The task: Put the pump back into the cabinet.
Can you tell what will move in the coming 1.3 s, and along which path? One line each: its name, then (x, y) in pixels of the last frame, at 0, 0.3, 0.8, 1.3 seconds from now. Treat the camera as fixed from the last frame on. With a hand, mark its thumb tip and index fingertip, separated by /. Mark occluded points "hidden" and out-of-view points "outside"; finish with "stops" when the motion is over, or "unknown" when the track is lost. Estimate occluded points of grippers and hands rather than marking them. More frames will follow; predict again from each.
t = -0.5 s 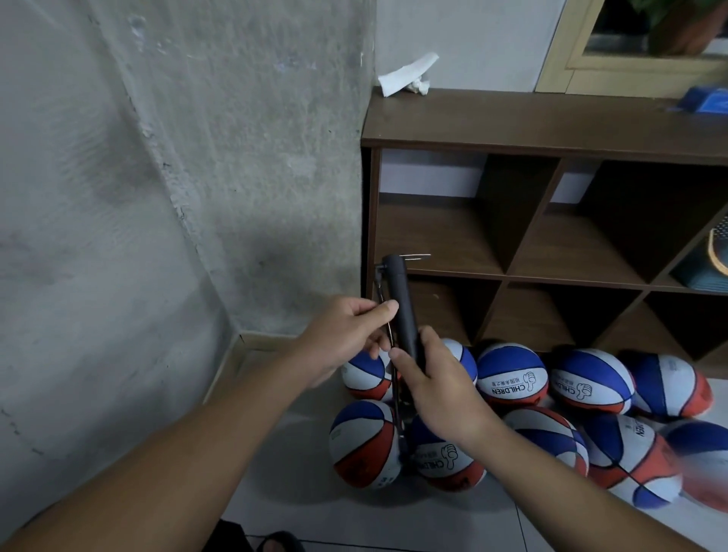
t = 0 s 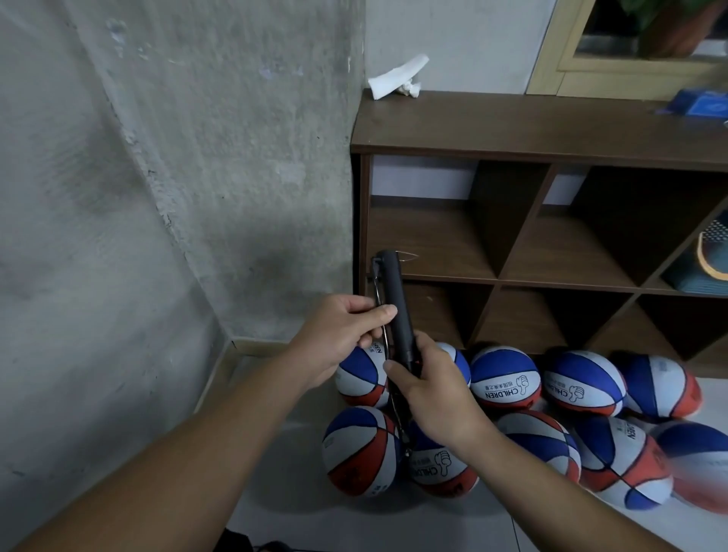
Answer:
black hand pump with hose: (399, 322) (411, 296) (433, 212) (425, 226)
left hand: (392, 309)/(392, 323) (384, 290)/(393, 302) (369, 309)/(355, 330) (369, 303)/(355, 321)
right hand: (387, 357)/(388, 339) (408, 314)/(412, 287) (423, 214)/(434, 208) (422, 229)/(436, 226)

